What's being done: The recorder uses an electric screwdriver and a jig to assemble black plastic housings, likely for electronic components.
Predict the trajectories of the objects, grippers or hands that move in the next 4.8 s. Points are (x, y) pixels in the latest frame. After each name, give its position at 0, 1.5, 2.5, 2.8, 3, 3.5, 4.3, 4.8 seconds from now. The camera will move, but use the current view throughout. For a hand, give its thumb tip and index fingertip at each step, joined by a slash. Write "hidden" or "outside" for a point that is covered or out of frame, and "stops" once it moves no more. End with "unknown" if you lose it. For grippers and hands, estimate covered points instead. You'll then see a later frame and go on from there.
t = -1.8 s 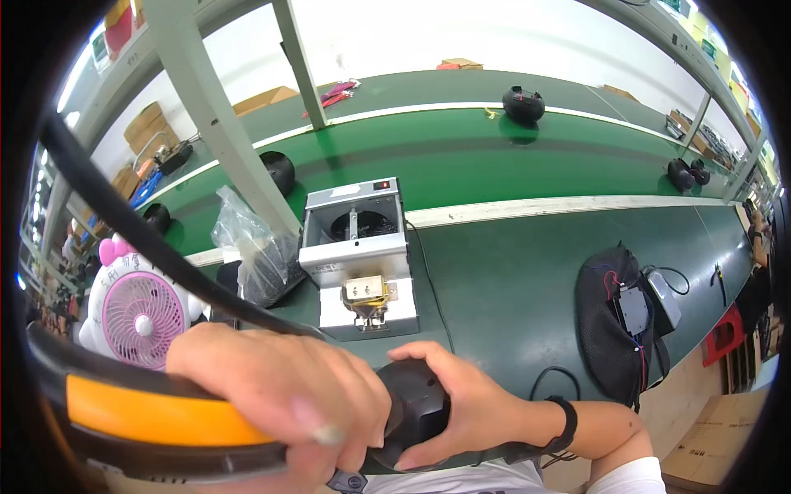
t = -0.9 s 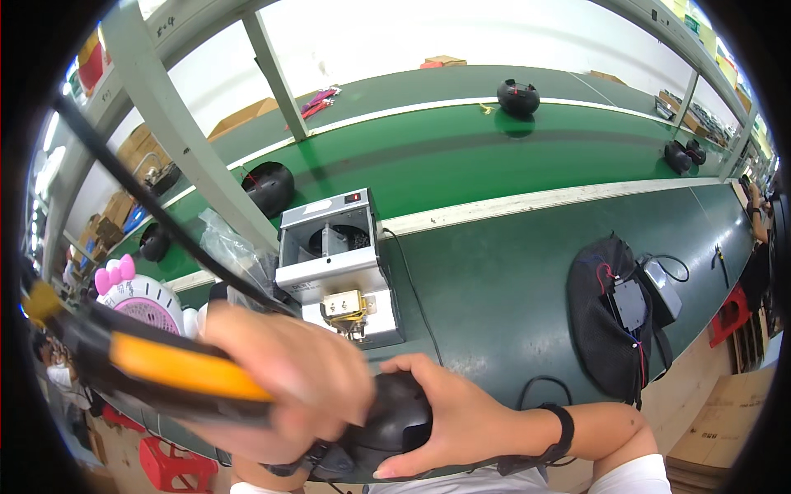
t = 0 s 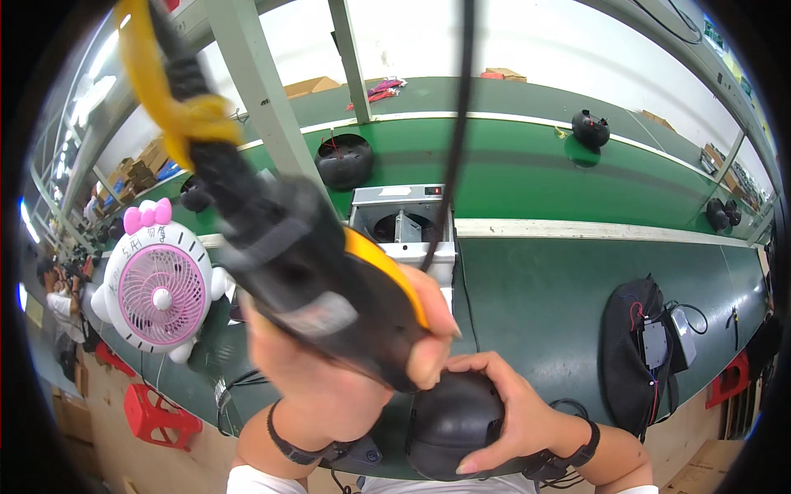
black and orange electric screwdriver: (336, 296) (294, 249) (431, 342) (356, 359) (265, 264) (231, 298) (345, 339) (300, 341)
round black plastic housing: (455, 424) (381, 475) (397, 455) outside outside (352, 472) (386, 471) (496, 370)
left hand: (202, 277)/(415, 306) (181, 261)/(348, 233) (314, 356)/(478, 343) (223, 312)/(443, 390) (151, 279)/(368, 260) (133, 286)/(334, 310) (243, 302)/(419, 384) (296, 380)/(360, 321)
right hand: (457, 466)/(455, 367) (442, 478)/(448, 401) (433, 453)/(448, 382) (433, 491)/(433, 408) (438, 483)/(432, 387) (428, 472)/(437, 379) (450, 449)/(449, 358) (533, 352)/(528, 293)

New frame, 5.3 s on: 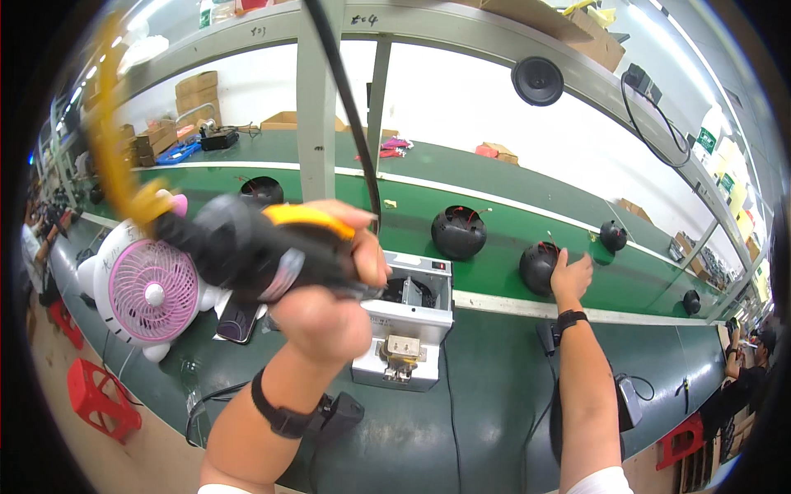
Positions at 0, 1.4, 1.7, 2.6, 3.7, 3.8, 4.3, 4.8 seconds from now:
black and orange electric screwdriver: (282, 257) (388, 288) (362, 324) (456, 387) (430, 309) (395, 319) (451, 361) (386, 314)
round black plastic housing: (541, 268) (628, 303) stops
round black plastic housing: (459, 232) (443, 435) (478, 436) (481, 449) (483, 435) (481, 435) (451, 454) (447, 486)
left hand: (293, 315)/(369, 222) (332, 289)/(427, 292) (251, 324)/(418, 312) (486, 430)/(499, 401) (370, 299)/(461, 321) (299, 327)/(452, 333) (437, 399)/(470, 369) (363, 402)/(448, 305)
right hand: (560, 255)/(576, 259) (438, 477)/(419, 436) (456, 490)/(457, 423) outside/(448, 411) (446, 492)/(465, 404) (447, 490)/(463, 404) (433, 492)/(452, 407) outside/(458, 422)

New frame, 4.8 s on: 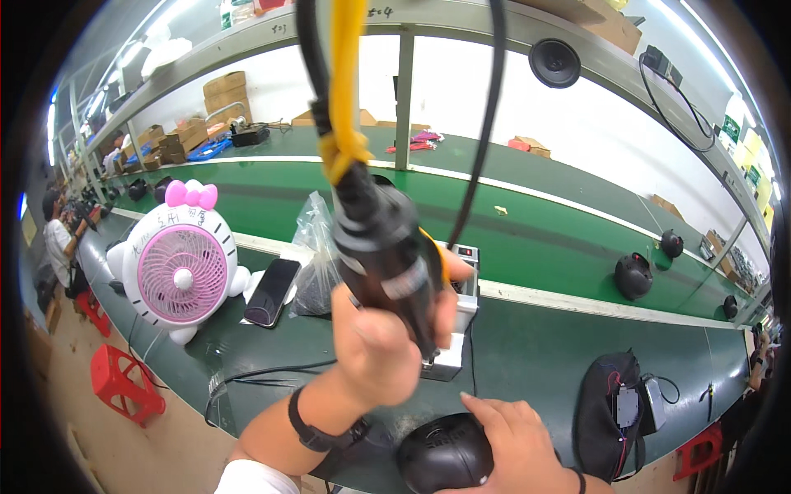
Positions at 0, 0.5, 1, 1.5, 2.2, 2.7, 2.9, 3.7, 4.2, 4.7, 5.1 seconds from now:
black and orange electric screwdriver: (393, 272) (414, 276) (484, 349) (447, 295) (398, 291) (425, 266) (425, 268) (449, 336) (351, 262) (389, 286) (369, 296)
round black plastic housing: (445, 454) (458, 441) (463, 433) (461, 441) (447, 439) (449, 435) (454, 430) (462, 433) (550, 294) (569, 274) (569, 274)
round black plastic housing: (381, 188) (381, 188) (381, 188) (381, 188) (381, 188) (381, 188) (381, 188) (381, 188) (381, 188) (381, 188) (396, 219)
left hand: (357, 341)/(460, 275) (348, 306)/(470, 303) (481, 395)/(493, 362) (403, 348)/(495, 314) (337, 317)/(460, 313) (426, 285)/(455, 279) (402, 274)/(461, 293) (404, 343)/(475, 376) (332, 334)/(385, 283) (369, 386)/(345, 338) (365, 460)/(315, 353)
right hand: outside/(472, 402) (454, 476)/(467, 410) (444, 465)/(465, 404) (462, 488)/(463, 392) (434, 481)/(469, 402) (438, 474)/(471, 397) (444, 469)/(477, 393) (446, 463)/(478, 387) (581, 275)/(557, 270) (575, 203)/(588, 187) (435, 218)/(452, 204)

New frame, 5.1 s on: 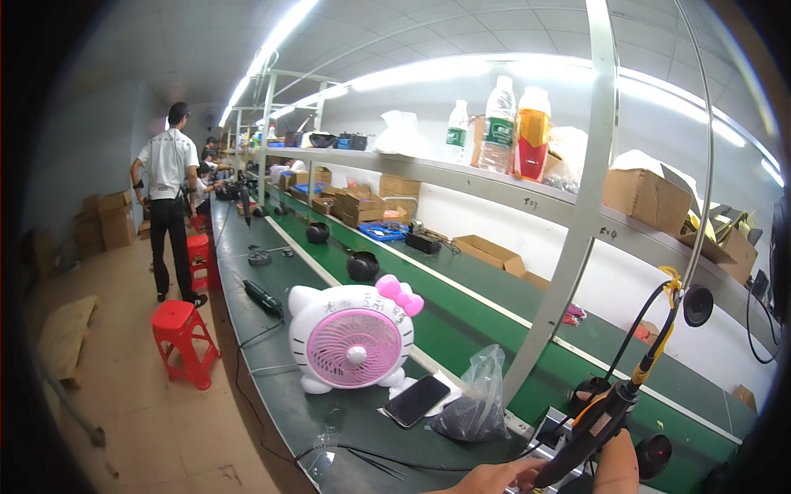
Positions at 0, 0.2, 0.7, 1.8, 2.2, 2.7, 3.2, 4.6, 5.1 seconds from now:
black and orange electric screwdriver: (588, 435) (595, 441) (603, 404) (625, 437) (614, 458) outside (610, 421) (605, 433) (603, 468)
round black plastic housing: (590, 395) (605, 406) outside outside outside outside outside stops
left hand: outside/(542, 457) outside/(582, 433) (618, 410)/(615, 409) (610, 443)/(632, 446) (634, 459)/(613, 480) outside (622, 427)/(616, 431) (615, 440)/(606, 450) (609, 479)/(603, 483)
right hand: (586, 392)/(598, 385) (611, 398)/(617, 388) outside/(600, 488) outside outside outside outside outside outside

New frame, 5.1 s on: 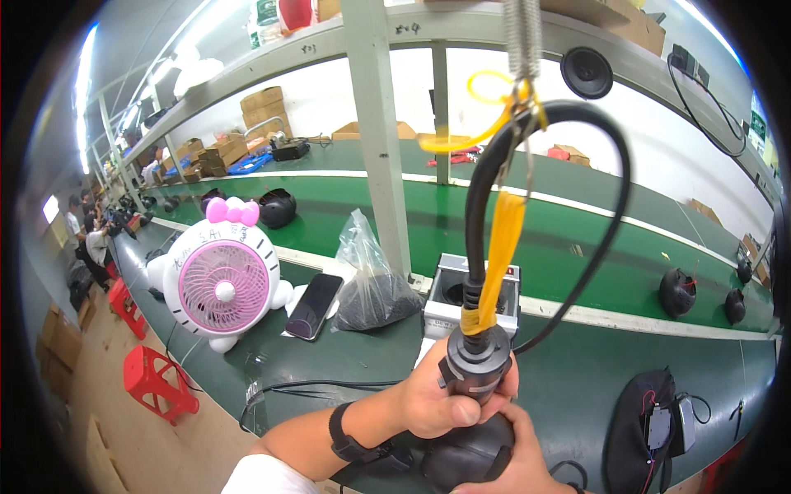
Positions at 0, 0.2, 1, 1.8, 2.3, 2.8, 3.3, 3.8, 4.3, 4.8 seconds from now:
black and orange electric screwdriver: (476, 370) (457, 332) (421, 306) (484, 357) (466, 276) (432, 295) (467, 286) (467, 287) (434, 305) (474, 345)
round black plastic housing: (467, 452) (462, 457) (466, 461) (465, 454) (453, 463) (461, 455) (465, 453) stops
left hand: (461, 417)/(509, 382) (450, 400)/(515, 344) (401, 359)/(495, 337) (477, 398)/(517, 377) (483, 305)/(487, 290) (441, 351)/(468, 303) (483, 316)/(488, 291) (479, 312)/(490, 296) (403, 349)/(483, 331) (445, 383)/(490, 381)
right hand: (454, 491)/(499, 402) outside/(493, 413) outside/(484, 428) (454, 484)/(497, 423) outside/(468, 427) outside/(489, 419) unknown

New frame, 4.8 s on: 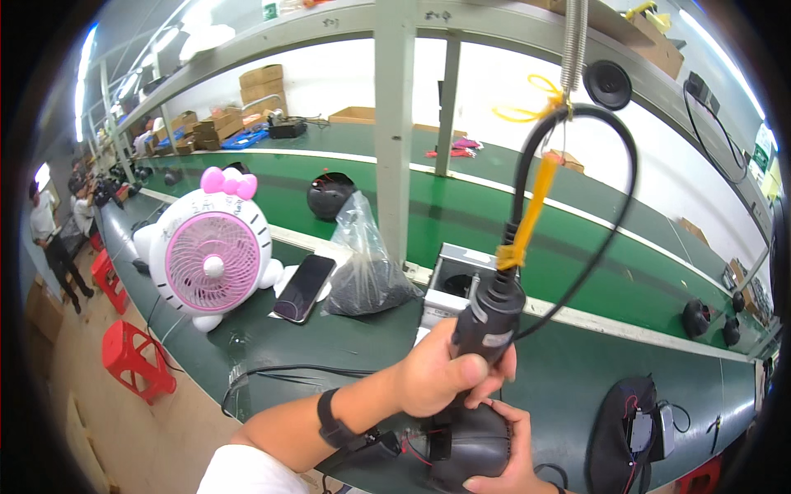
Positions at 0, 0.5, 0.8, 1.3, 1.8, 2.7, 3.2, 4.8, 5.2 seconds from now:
black and orange electric screwdriver: (484, 333) (417, 200) stops
round black plastic housing: (468, 447) (502, 451) (566, 365) (568, 280) (576, 272) (582, 266) (586, 277) stops
left hand: (478, 367)/(507, 368) (225, 379)/(320, 246) (272, 239)/(287, 244) (388, 242)/(395, 240) (376, 258)/(370, 251) (404, 286)/(397, 267) (359, 259)/(381, 256) (491, 336)/(491, 324) (511, 320)/(511, 312)
right hand: (460, 482)/(495, 401) (499, 470)/(510, 407) (578, 355)/(572, 333) (587, 284)/(592, 294) (605, 280)/(606, 282) (591, 275)/(621, 266) (608, 302)/(624, 304) unknown

